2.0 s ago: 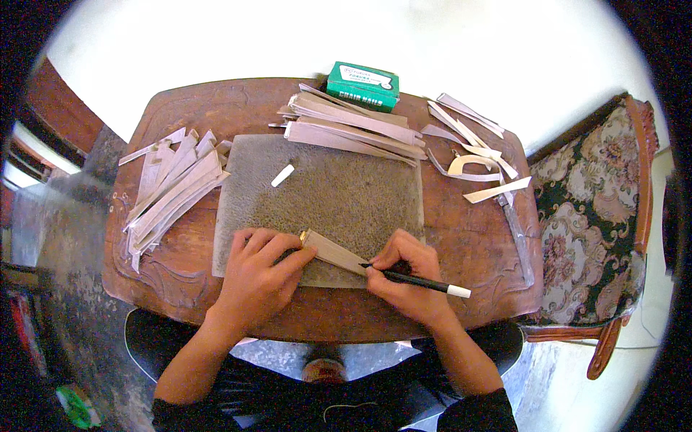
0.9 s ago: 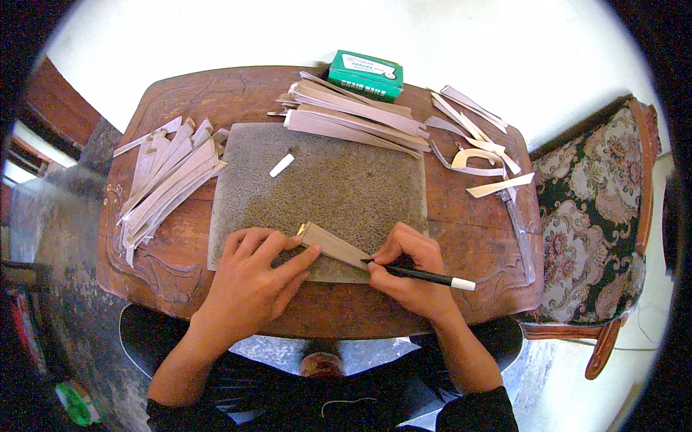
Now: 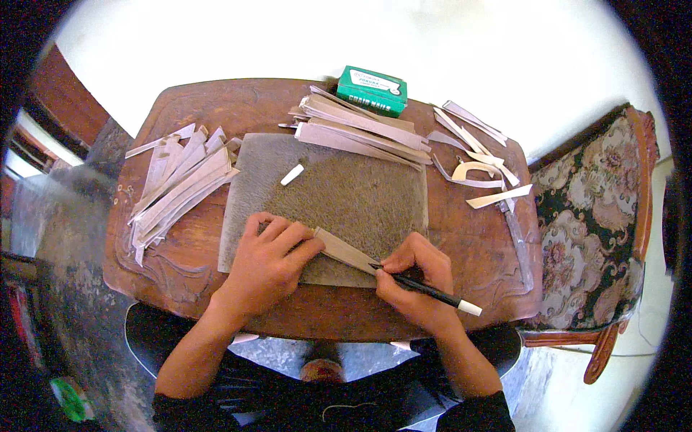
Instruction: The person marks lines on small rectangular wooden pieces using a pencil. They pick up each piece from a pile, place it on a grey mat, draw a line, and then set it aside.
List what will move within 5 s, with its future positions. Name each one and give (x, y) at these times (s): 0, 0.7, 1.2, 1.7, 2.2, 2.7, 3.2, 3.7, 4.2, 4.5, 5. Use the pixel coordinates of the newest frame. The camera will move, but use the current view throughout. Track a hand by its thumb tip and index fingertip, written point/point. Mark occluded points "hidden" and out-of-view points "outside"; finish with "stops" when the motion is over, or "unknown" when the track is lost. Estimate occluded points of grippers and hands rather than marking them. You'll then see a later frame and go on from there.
black marker pen with white end: (426, 289) (413, 281) (412, 276) (416, 276) (416, 277) (415, 275) (412, 274) (412, 275) (420, 279) stops
tapered tan wooden strip: (358, 259) (339, 249) stops
left hand: (302, 258)/(316, 246) (291, 254)/(299, 235) (293, 285)/(324, 254) stops
right hand: (380, 273)/(395, 271) (366, 270)/(382, 265) (367, 267)/(382, 264) (367, 266)/(384, 262) (369, 267)/(386, 265) (367, 268)/(382, 263) (365, 267)/(380, 261) (365, 267)/(381, 263) (373, 271)/(391, 269) stops

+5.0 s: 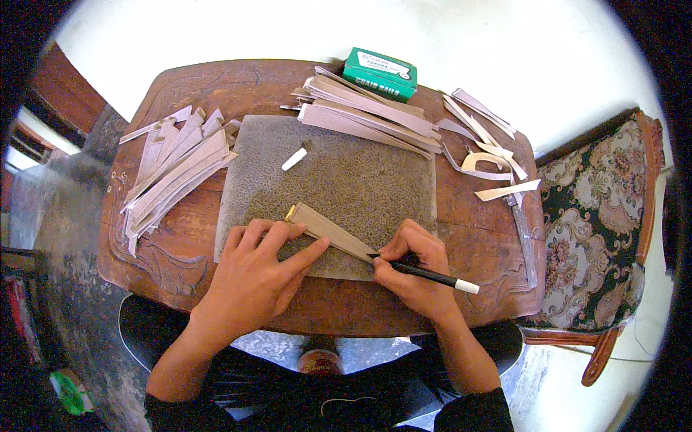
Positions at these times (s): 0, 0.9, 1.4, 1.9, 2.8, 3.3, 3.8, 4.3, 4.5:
black marker pen with white end: (424, 273) (440, 279) (424, 277) (418, 258) stops
tapered tan wooden strip: (338, 238) (345, 237) (329, 221) (323, 217) stops
left hand: (297, 275)/(326, 243) (276, 227)/(294, 209) (273, 219)/(282, 199) (302, 259)/(324, 230) stops
right hand: (377, 264)/(392, 259) (389, 262)/(407, 260) (371, 258)/(390, 253) (369, 246)/(385, 242) (367, 245)/(384, 243) (367, 245)/(383, 243) (373, 248)/(388, 243) stops

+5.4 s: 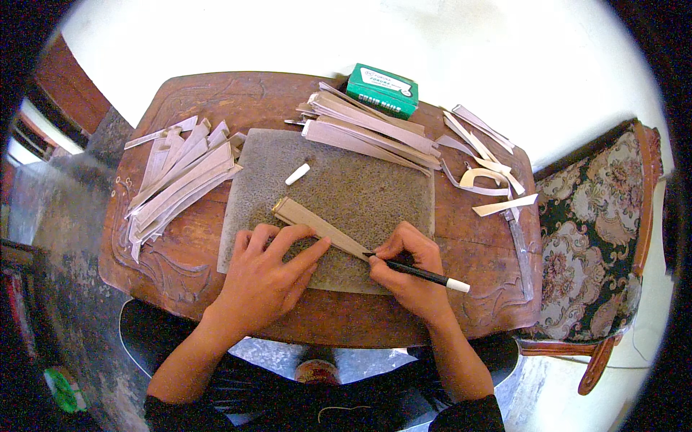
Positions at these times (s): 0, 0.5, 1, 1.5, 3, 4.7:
right hand: (372, 262)/(388, 258) (374, 263)/(390, 259) (379, 265)/(396, 261) (377, 267)/(394, 262) (377, 266)/(394, 263) (386, 267)/(401, 266)

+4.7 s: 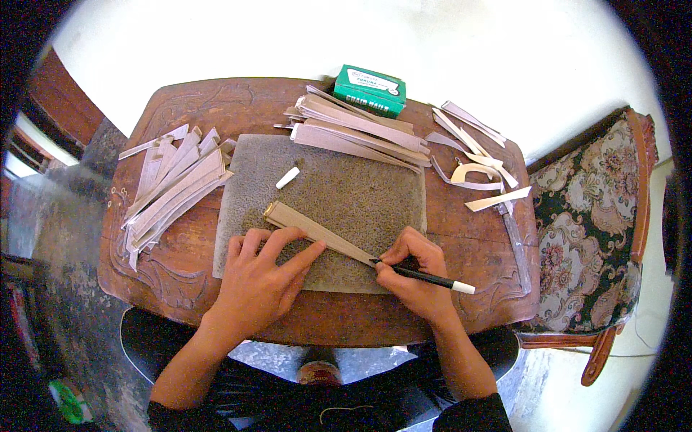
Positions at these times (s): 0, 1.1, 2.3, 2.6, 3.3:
black marker pen with white end: (423, 276) (399, 274) (447, 270) (366, 269) (372, 265)
tapered tan wooden strip: (319, 233) (320, 234) (353, 251) stops
left hand: (295, 275)/(321, 246) (297, 273)/(322, 245) (287, 260)/(306, 241) (293, 261)/(311, 241) (298, 271)/(322, 243)
right hand: (379, 267)/(395, 264) (374, 266)/(371, 249) (398, 265)/(399, 239) (349, 260)/(343, 236) (350, 259)/(346, 232)

